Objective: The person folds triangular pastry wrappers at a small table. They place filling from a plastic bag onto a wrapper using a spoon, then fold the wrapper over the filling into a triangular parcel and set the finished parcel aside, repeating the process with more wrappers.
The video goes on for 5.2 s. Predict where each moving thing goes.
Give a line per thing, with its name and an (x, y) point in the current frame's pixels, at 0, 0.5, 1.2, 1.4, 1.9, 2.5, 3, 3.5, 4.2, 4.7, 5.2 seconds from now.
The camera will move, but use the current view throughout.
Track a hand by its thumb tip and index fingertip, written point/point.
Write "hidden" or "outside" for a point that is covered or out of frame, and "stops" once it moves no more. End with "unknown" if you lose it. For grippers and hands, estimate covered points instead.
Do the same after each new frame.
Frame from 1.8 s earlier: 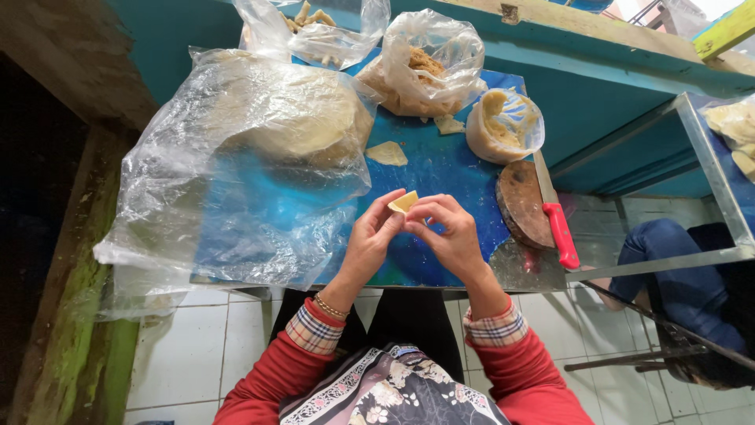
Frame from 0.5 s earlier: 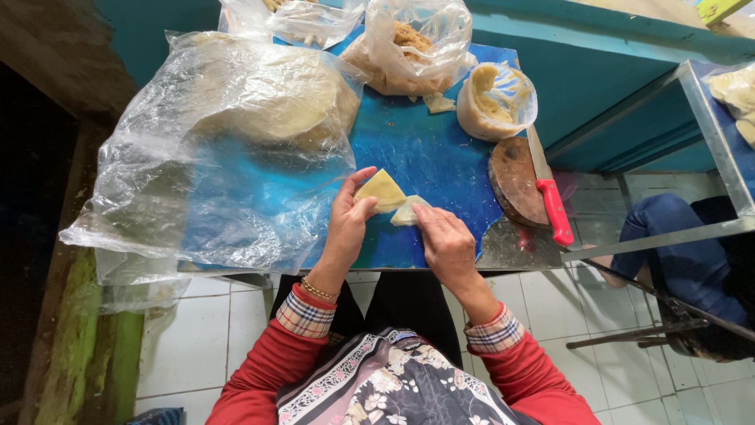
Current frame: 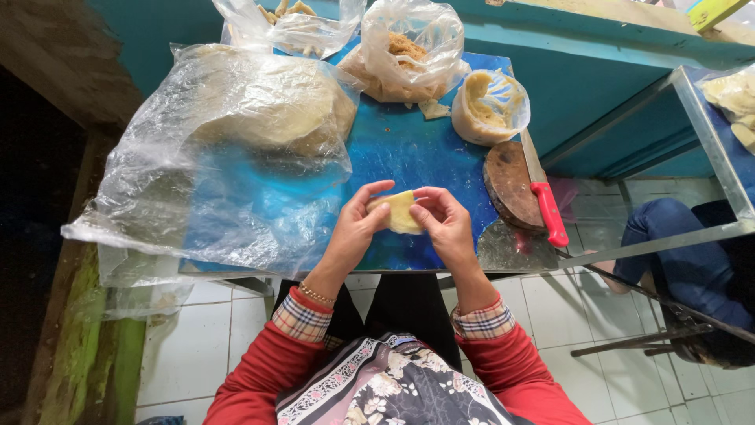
yellow stack of triangular wrappers: (398, 210) (393, 205) (401, 216) (401, 217) (405, 218) (407, 222) (407, 223) (437, 201) (453, 179) stops
thin pale pastry wrapper: hidden hidden hidden hidden hidden hidden hidden (394, 208) (404, 207) (384, 195) (408, 164)
left hand: (388, 205)/(393, 185) (391, 215)/(391, 197) (398, 223)/(395, 197) (396, 222)/(394, 199) (399, 221)/(399, 211) (398, 224)/(398, 224) (400, 222)/(396, 222) (378, 208)/(379, 207) (382, 204)/(384, 202) (382, 208)/(373, 189) (394, 212)/(390, 188)
right hand: (416, 205)/(416, 192) (401, 221)/(406, 209) (414, 221)/(412, 215) (419, 223)/(415, 216) (408, 232)/(409, 219) (414, 233)/(404, 227) (415, 229)/(410, 225) (456, 205)/(452, 203) (443, 186)/(437, 179) (389, 170)/(381, 180) (418, 156)/(413, 152)

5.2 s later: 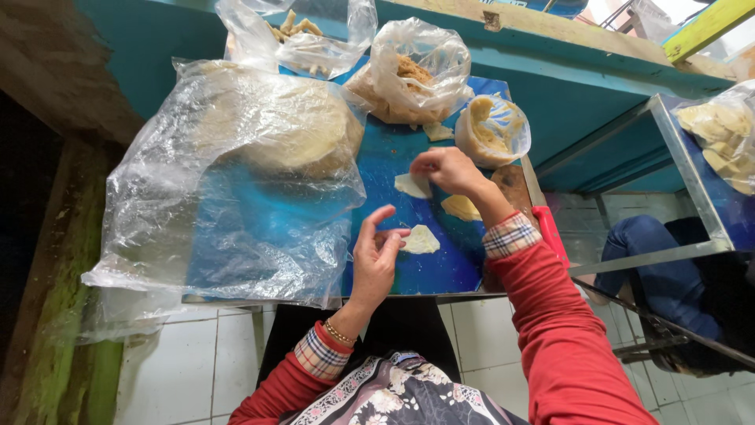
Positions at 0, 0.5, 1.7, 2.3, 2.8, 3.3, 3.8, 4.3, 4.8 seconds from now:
thin pale pastry wrapper: (413, 184) (412, 166) stops
torn pastry wrapper piece: (438, 132) (434, 132) (441, 240) (430, 226) (441, 180) (415, 173) (419, 182) stops
left hand: (396, 232)/(393, 207) (403, 238)/(407, 230) (414, 223)/(405, 215) (401, 226)/(397, 216) (396, 232)/(397, 226) (399, 235)/(401, 230) (398, 233)/(400, 228) (400, 252)/(402, 244) (404, 243)/(405, 234)
right hand: (416, 173)/(412, 169) (441, 139)/(443, 136) (439, 228)/(436, 223) (431, 219)/(425, 218) (438, 169)/(442, 168) (410, 158)/(410, 166) (428, 174)/(427, 170) (472, 202)/(473, 197) (475, 154)/(478, 146)

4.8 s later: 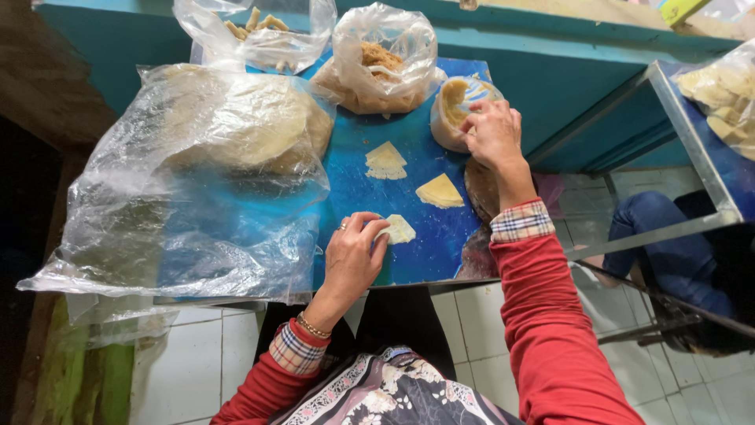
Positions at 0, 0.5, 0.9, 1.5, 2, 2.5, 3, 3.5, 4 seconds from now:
small spoon: hidden hidden hidden (391, 65) (379, 61) (411, 77) (403, 152) (413, 127) (392, 62)
left hand: (386, 235)/(386, 226) (386, 186)/(389, 172) (381, 177)/(382, 162) (386, 185)/(387, 160) (386, 180)/(388, 162) (365, 154)/(370, 144) (368, 158)/(375, 150) (365, 160)/(373, 148) (371, 152)/(372, 137)
right hand: (462, 141)/(464, 133) (466, 136)/(454, 122) (418, 158)/(389, 143) (392, 65)/(398, 57) (382, 56)/(383, 60) (416, 71)/(412, 76) (419, 150)/(414, 145) (427, 126)/(425, 123) (386, 53)/(391, 35)

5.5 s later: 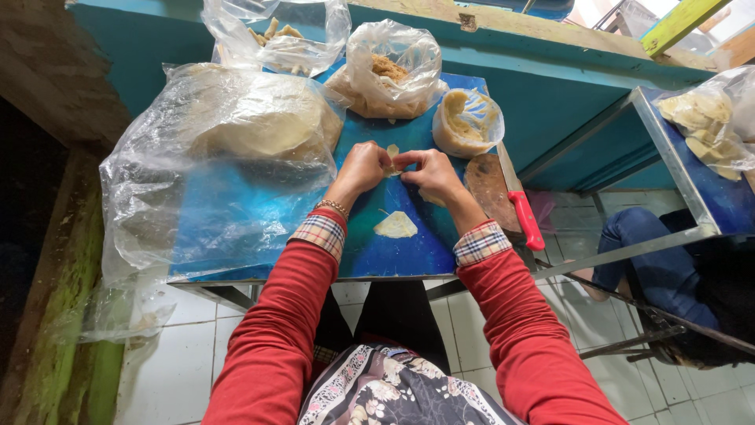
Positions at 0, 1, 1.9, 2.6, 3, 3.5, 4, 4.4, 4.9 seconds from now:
left hand: (382, 163)/(391, 161) (389, 154)/(387, 150) (389, 155)/(388, 151) (390, 151)/(392, 152) (394, 154)/(393, 153) (392, 152)/(391, 150) (396, 164)/(393, 159) (396, 162)/(395, 161) (390, 152)/(392, 143)
right hand: (401, 178)/(394, 162) (393, 167)/(394, 157) (393, 169)/(395, 163) (394, 161)/(394, 155) (394, 157)/(396, 153) (396, 157)/(397, 151) (398, 163)/(398, 161) (398, 171)/(403, 161) (404, 166)/(399, 156)

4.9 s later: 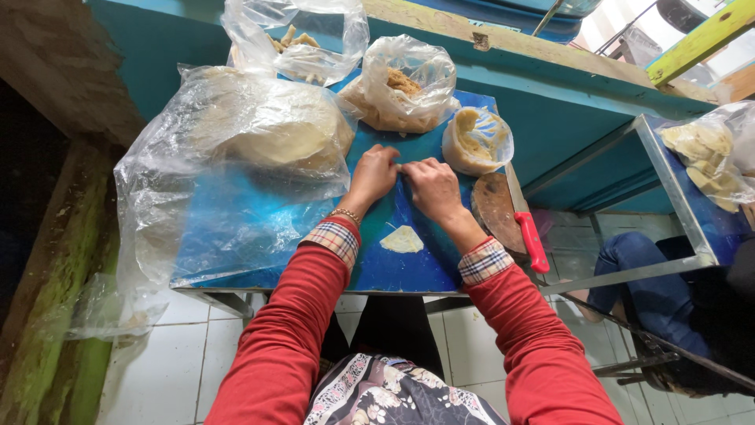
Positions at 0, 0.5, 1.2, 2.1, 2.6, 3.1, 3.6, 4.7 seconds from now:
thin pale pastry wrapper: (399, 168) (394, 172) (407, 218) hidden hidden hidden hidden hidden
left hand: (397, 163)/(399, 154) (386, 192)/(380, 162) (395, 220)/(406, 218) (389, 263)/(394, 257) (384, 258)/(395, 244) (380, 265)/(389, 255) (376, 266)/(377, 262) (379, 268)/(384, 255)
right hand: (410, 177)/(405, 167) (406, 177)/(400, 167) (423, 222)/(421, 202) (420, 243)/(417, 231) (405, 255)/(403, 246) (400, 244)/(401, 236) (393, 230)/(393, 222) (468, 193)/(444, 177)

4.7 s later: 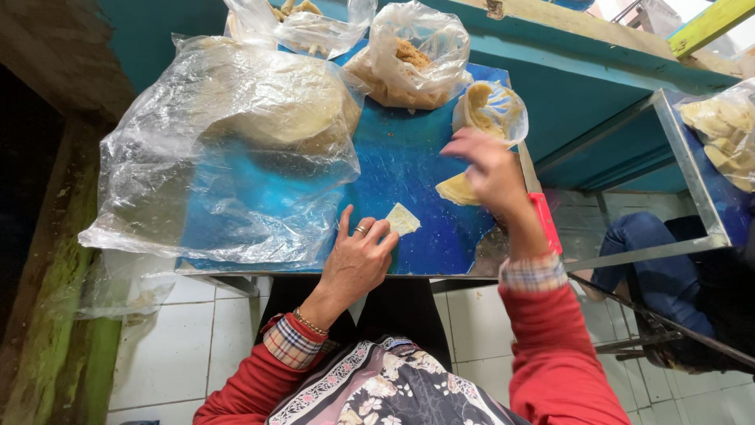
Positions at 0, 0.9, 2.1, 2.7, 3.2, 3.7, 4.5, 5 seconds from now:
small spoon: hidden (441, 70) (442, 73) (440, 78) (428, 71) (417, 69) (424, 191) (414, 213)
left hand: (385, 249)/(390, 237) (389, 253)/(392, 242) (392, 257)/(391, 247) (383, 248)/(385, 241) (387, 252)/(387, 245) (384, 252)/(386, 245) (373, 235)/(379, 223) (382, 233)/(389, 222)
right hand: (477, 172)/(452, 155) (433, 68)/(434, 62) (454, 69)/(450, 76) (451, 68)/(448, 78) (432, 57)/(432, 65) (417, 64)/(421, 69) (446, 188)/(444, 187) (430, 216)/(427, 210)

